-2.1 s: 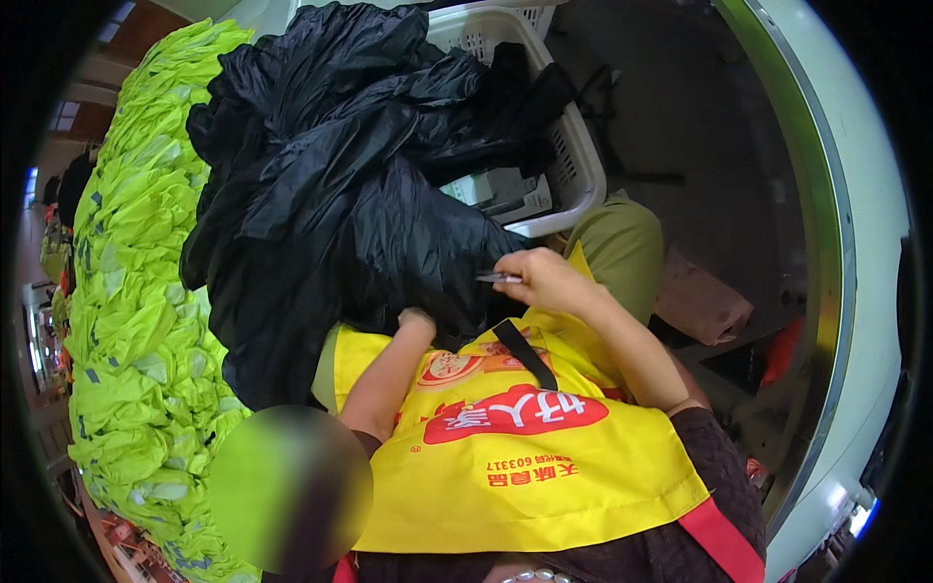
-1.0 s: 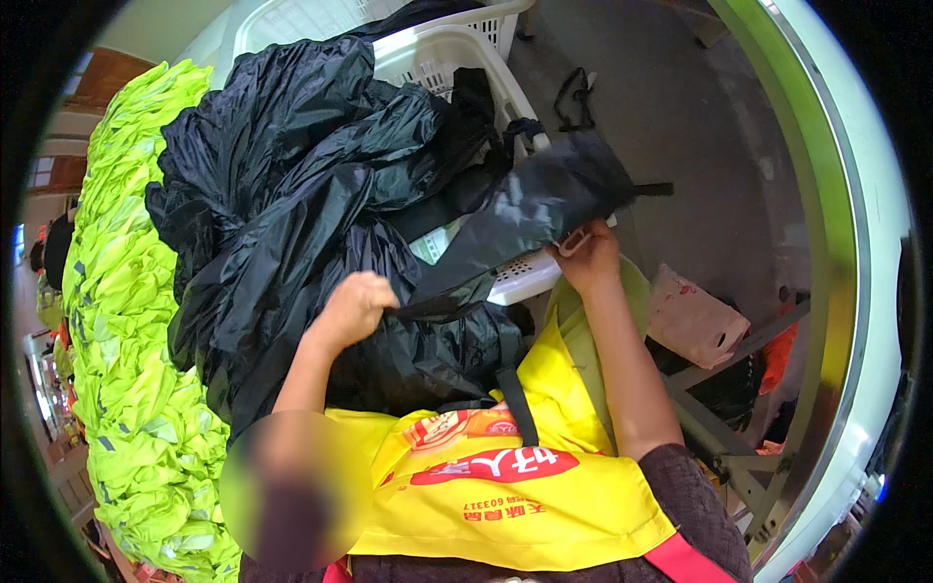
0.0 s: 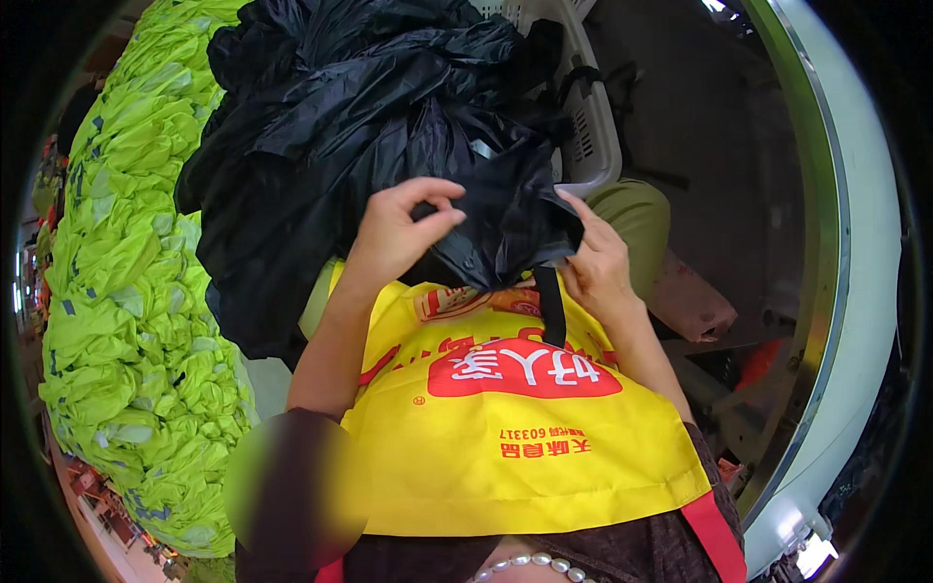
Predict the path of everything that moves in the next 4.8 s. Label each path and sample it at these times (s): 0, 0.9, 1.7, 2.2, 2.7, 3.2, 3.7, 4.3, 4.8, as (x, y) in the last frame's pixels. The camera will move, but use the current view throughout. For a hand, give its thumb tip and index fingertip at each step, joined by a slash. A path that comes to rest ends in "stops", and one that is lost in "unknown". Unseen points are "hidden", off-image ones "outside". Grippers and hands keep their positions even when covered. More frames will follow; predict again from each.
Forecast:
metal thread snips: hidden (613, 268) (609, 255) (551, 287) (537, 302) (608, 278) (563, 270) (558, 267) (592, 263)
black nylon garment: (507, 219) (519, 259) (523, 292) (515, 305) (512, 313) (535, 304) stops
left hand: (456, 221)/(457, 193) (481, 291)/(472, 236) (497, 237)/(512, 243) (518, 255)/(526, 237) (522, 253)/(529, 234) (528, 256)/(539, 241) stops
right hand: (561, 254)/(564, 239) (589, 272)/(586, 254) (583, 257)/(582, 253) (541, 268)/(545, 254) (543, 290)/(552, 283) (599, 288)/(587, 253) (569, 283)/(567, 242) (565, 279)/(561, 247) (564, 274)/(573, 234)

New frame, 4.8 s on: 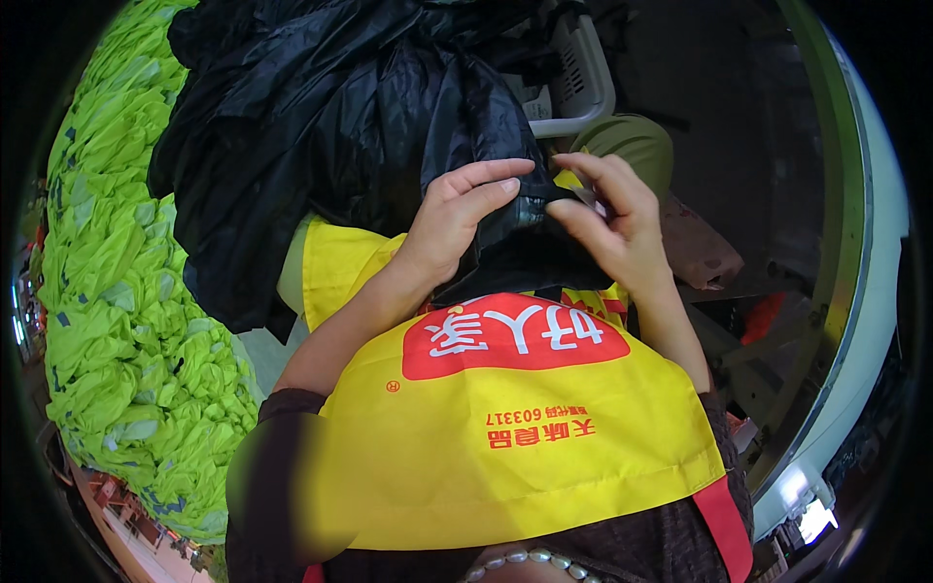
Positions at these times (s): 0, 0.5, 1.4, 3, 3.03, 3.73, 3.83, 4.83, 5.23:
metal thread snips: (589, 195) (492, 276) (629, 57) (607, 128) (607, 130) (629, 160) (633, 163) (606, 143) (606, 154)
black nylon garment: (522, 248) (459, 235) (455, 164) hidden hidden hidden hidden hidden hidden
black nylon garment: hidden hidden (515, 32) (499, 188) (499, 186) (500, 204) (501, 204) (490, 200) (498, 219)
left hand: (510, 187)/(527, 170) (450, 273)/(457, 267) (492, 65)/(494, 66) (484, 195)/(485, 181) (483, 191)/(484, 178) (427, 264)/(427, 250) (431, 269)/(431, 245) (432, 148)/(445, 162) (507, 199)/(506, 192)
right hand: (556, 209)/(564, 163) (493, 282)/(494, 268) (611, 53)/(600, 63) (598, 124)/(569, 122) (592, 133)/(568, 125) (605, 164)/(606, 142) (604, 167)/(606, 144) (579, 156)/(562, 150) (568, 168)/(555, 162)

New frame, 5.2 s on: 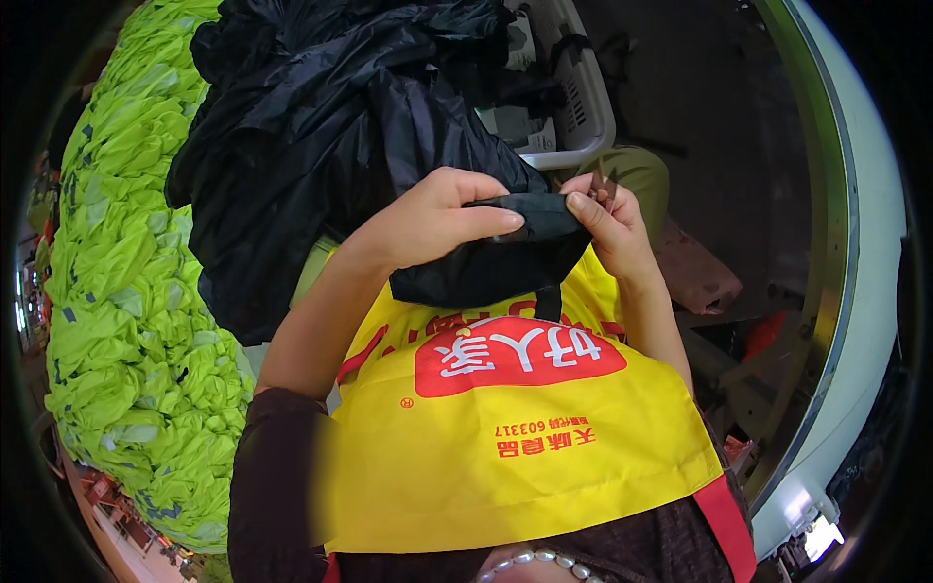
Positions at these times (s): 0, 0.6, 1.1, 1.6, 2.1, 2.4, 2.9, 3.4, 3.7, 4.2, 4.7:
metal thread snips: (602, 188) (575, 232) (592, 208) (549, 229) (580, 203) (542, 196) (547, 227) (581, 171) (685, 143) (661, 138) (568, 148)
black nylon garment: (503, 248) (495, 253) (499, 248) (498, 252) (497, 245) (484, 249) (500, 218) (446, 206) (439, 170) (439, 170) hidden
black nylon garment: hidden hidden hidden hidden hidden hidden (514, 87) (514, 87) (514, 87) (526, 95) (459, 208)
left hand: (512, 230)/(511, 224) (507, 217)/(523, 220) (507, 214)/(518, 210) (514, 210)/(522, 209) (504, 201)/(518, 208) (494, 224)/(510, 213) (474, 229)/(483, 228) (441, 282)/(437, 286) (537, 206)/(533, 206) (524, 93)/(525, 91) (412, 170)/(423, 165)
right hand: (567, 201)/(556, 196) (542, 229)/(547, 211) (589, 217)/(573, 216) (555, 245)/(562, 220) (545, 241)/(558, 189) (523, 239)/(528, 215) (544, 235)/(552, 218) (582, 155)/(577, 153) (684, 124)/(668, 122) (665, 125)/(646, 123) (573, 115)/(553, 116)

